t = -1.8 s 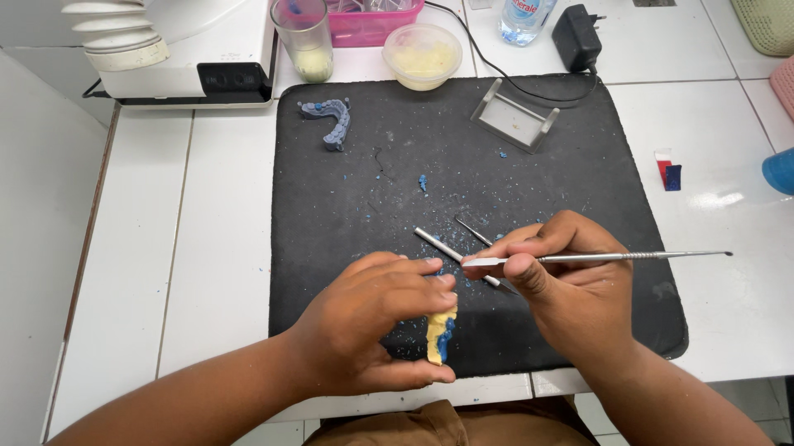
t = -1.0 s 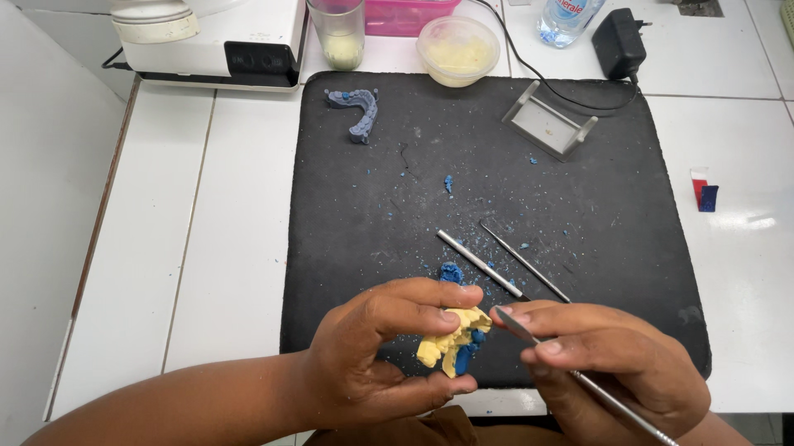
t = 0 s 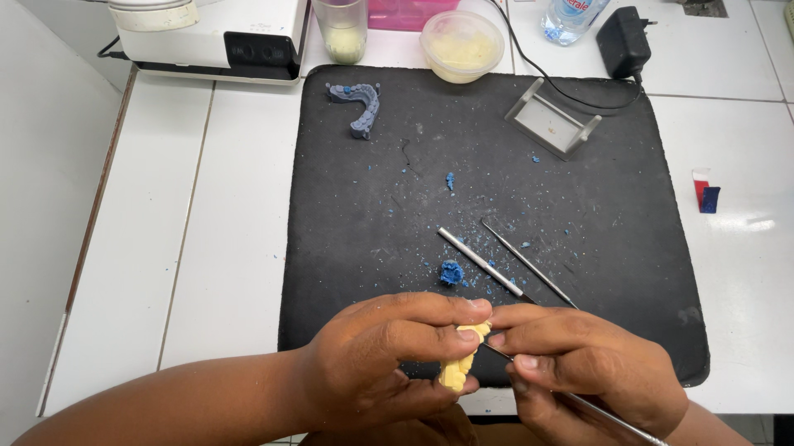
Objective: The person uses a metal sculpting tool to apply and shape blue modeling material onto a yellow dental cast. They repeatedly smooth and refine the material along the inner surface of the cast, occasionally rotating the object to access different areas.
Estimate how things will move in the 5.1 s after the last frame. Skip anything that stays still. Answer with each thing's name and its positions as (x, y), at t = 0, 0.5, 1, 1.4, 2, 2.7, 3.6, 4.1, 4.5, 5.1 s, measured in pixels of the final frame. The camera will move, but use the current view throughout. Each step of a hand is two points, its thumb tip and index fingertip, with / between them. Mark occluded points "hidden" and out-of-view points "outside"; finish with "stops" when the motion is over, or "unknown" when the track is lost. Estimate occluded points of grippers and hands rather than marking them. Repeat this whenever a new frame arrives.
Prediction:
yellow dental cast with blue wax: (462, 357) (466, 357) (474, 359) (464, 347) (462, 359) (478, 370) (480, 375) (479, 375) (479, 373) (466, 365)
double-ended metal sculpting tool with flat blade: (586, 403) (589, 399) (591, 406) (602, 405) (619, 377) (590, 399) (578, 402) stops
left hand: (470, 393)/(466, 339) (468, 375)/(468, 342) (466, 375)/(479, 344) (472, 390)/(471, 325) (476, 440)/(456, 336) (478, 403)/(494, 354) (476, 401)/(493, 360) (481, 399)/(494, 357) (477, 400)/(492, 356) (471, 410)/(469, 345)
right hand: (512, 373)/(523, 366) (518, 373)/(528, 366) (505, 363)/(520, 357) (518, 361)/(528, 358) (527, 358)/(544, 351) (493, 370)/(530, 376) (467, 380)/(509, 370) (472, 384)/(511, 376) (482, 375)/(520, 373) (496, 371)/(532, 375)

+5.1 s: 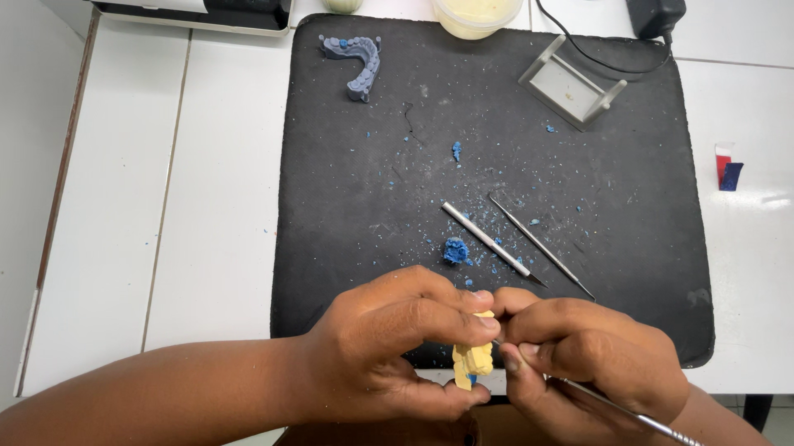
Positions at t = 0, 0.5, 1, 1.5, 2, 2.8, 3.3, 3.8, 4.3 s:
yellow dental cast with blue wax: (475, 354) (477, 360) (475, 357) (478, 358) (469, 358) (471, 360) (484, 375) (487, 375) (466, 351)
double-ended metal sculpting tool with flat blade: (598, 398) (587, 411) (598, 409) (596, 410) (591, 416) (593, 411) (586, 424) (589, 411) (644, 373)
left hand: (479, 399)/(480, 334) (479, 407)/(481, 342) (474, 405)/(479, 337) (478, 408)/(485, 338) (477, 410)/(469, 335) (478, 409)/(479, 340) (482, 409)/(504, 354) (478, 404)/(500, 358) (477, 416)/(460, 334)
right hand: (505, 357)/(546, 364) (495, 362)/(538, 377) (489, 358)/(537, 376) (498, 364)/(540, 378) (502, 371)/(542, 382) (503, 367)/(545, 378) (498, 378)/(529, 379) (493, 372)/(533, 375) (550, 364)/(566, 334)

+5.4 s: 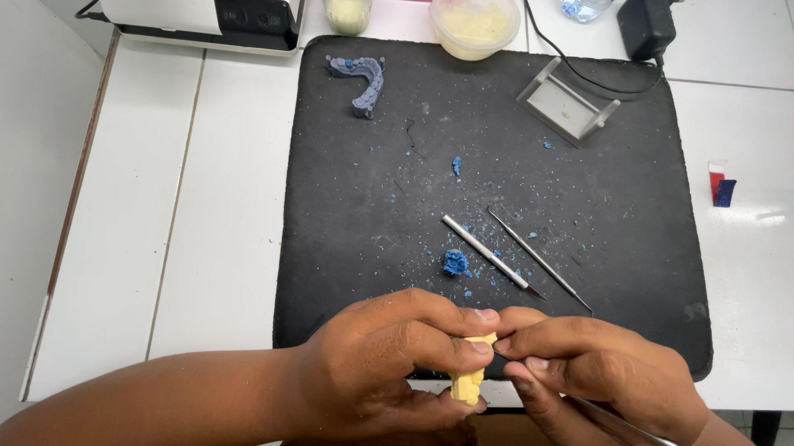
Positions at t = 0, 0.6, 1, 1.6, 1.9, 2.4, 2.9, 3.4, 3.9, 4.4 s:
yellow dental cast with blue wax: (470, 370) (474, 371) (475, 366) (471, 399) (494, 402) (489, 412) (465, 320) (475, 350) (475, 361) (479, 371)
double-ended metal sculpting tool with flat blade: (598, 411) (611, 400) (614, 401) (662, 315) (669, 316) (642, 277) (661, 334) (626, 394) (610, 399) (601, 401)
left hand: (475, 419)/(478, 351) (473, 416)/(484, 348) (475, 408)/(483, 347) outside/(474, 382) (491, 401)/(506, 388) (476, 417)/(499, 396) (473, 388)/(466, 280) (479, 402)/(486, 323) (478, 403)/(484, 335) (480, 408)/(489, 352)
right hand: (515, 374)/(541, 374) (504, 368)/(546, 376) (503, 369)/(543, 376) (562, 306)/(565, 306) (549, 303)/(550, 301) (562, 272)/(559, 285) (569, 323)/(576, 304) (529, 361)/(557, 356) (518, 364)/(545, 364) (511, 366)/(541, 366)

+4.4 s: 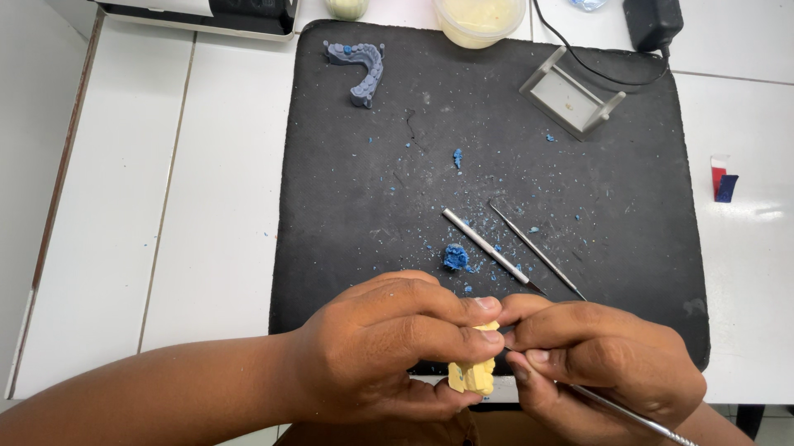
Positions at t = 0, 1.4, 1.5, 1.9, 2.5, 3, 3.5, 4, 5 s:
yellow dental cast with blue wax: (475, 368) (478, 370) (480, 371) (479, 369) (449, 337) (456, 334) (498, 312) (461, 289) (471, 307)
double-ended metal sculpting tool with flat blade: (598, 399) (585, 402) (585, 404) (579, 408) (640, 336) (589, 362) (660, 360) (623, 297) (612, 374)
left hand: (475, 405)/(486, 350) (471, 397)/(490, 354) (472, 395)/(486, 355) (473, 396)/(484, 353) (474, 395)/(436, 325) (487, 369)/(445, 344) (474, 360)/(473, 291) (451, 300)/(491, 249) (461, 304)/(495, 264)
right hand: (507, 362)/(537, 363) (500, 367)/(532, 370) (499, 368)/(534, 374) (501, 368)/(538, 382) (566, 322)/(562, 302) (490, 367)/(511, 343) (543, 309)/(563, 296) (511, 267)/(514, 257) (518, 328)/(539, 316)

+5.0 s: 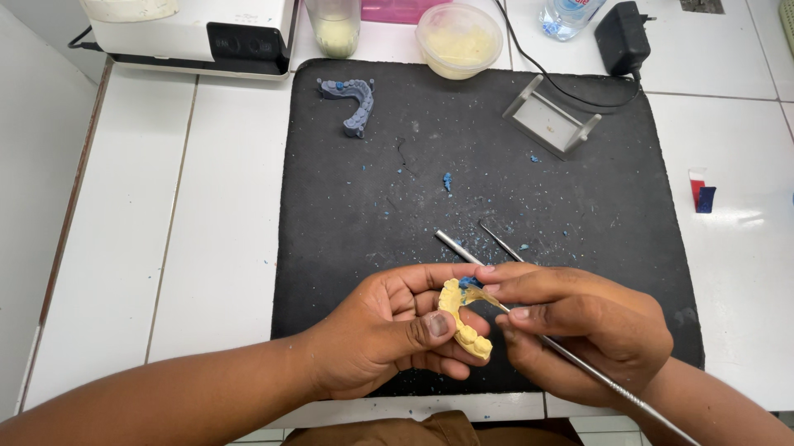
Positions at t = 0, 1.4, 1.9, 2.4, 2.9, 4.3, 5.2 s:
yellow dental cast with blue wax: (458, 315) (460, 328) (460, 332) (460, 335) stops
double-ended metal sculpting tool with flat blade: (589, 370) (555, 379) (554, 379) (551, 383) (552, 382) (547, 385) (543, 385)
left hand: (447, 311)/(480, 273) (450, 322)/(480, 289) (450, 327)/(482, 292) (453, 333)/(485, 294) (454, 333)/(486, 294) (456, 340)/(487, 298) (457, 345)/(484, 299)
right hand: (501, 331)/(520, 318) (484, 338)/(516, 339) (482, 338)/(517, 342) (487, 344)/(523, 349) (486, 345)/(521, 348) (490, 354)/(520, 349) (491, 353)/(524, 356)

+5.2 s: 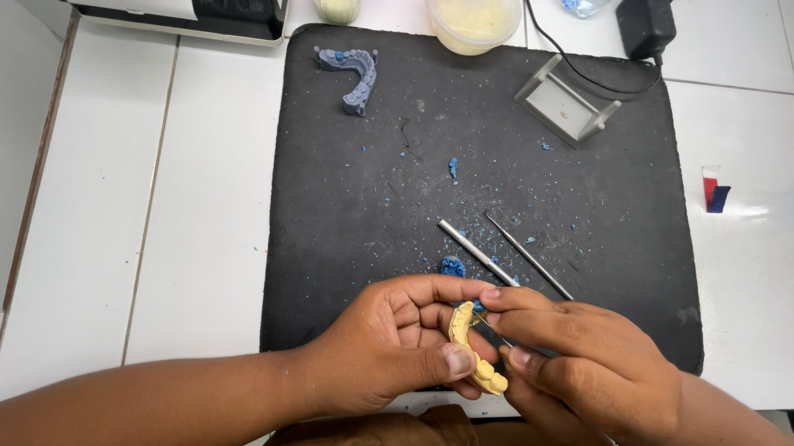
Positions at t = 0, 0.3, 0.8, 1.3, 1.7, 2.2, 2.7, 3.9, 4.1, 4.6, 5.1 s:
yellow dental cast with blue wax: (468, 342) (464, 340) (466, 324) (466, 342) (467, 343) (468, 340) (464, 334) (419, 298) (429, 308) (452, 342) (450, 372)
double-ended metal sculpting tool with flat blade: (564, 399) (614, 392) (609, 387) (607, 367) (588, 385) (586, 389) (586, 384) (550, 205) stops
craft knife with thick silver handle: (485, 259) (485, 259) (485, 259) (485, 259) (485, 259) (485, 259) (485, 259) (486, 290) (492, 291) (614, 390) (527, 404)
left hand: (468, 350)/(494, 298) (459, 344)/(491, 294) (459, 342)/(490, 275) (463, 362)/(492, 286) (462, 351)/(497, 283) (463, 354)/(495, 281) (463, 356)/(486, 274) (411, 335)/(447, 242) (418, 346)/(462, 249) (448, 378)/(490, 278) (440, 413)/(484, 309)
right hand: (504, 359)/(541, 365) (528, 358)/(560, 352) (517, 346)/(556, 344) (531, 354)/(548, 336) (519, 358)/(536, 345) (510, 358)/(539, 350) (515, 357)/(544, 353) (505, 313)/(525, 292) (495, 316)/(513, 301) (543, 366)/(570, 344) (516, 410)/(524, 387)

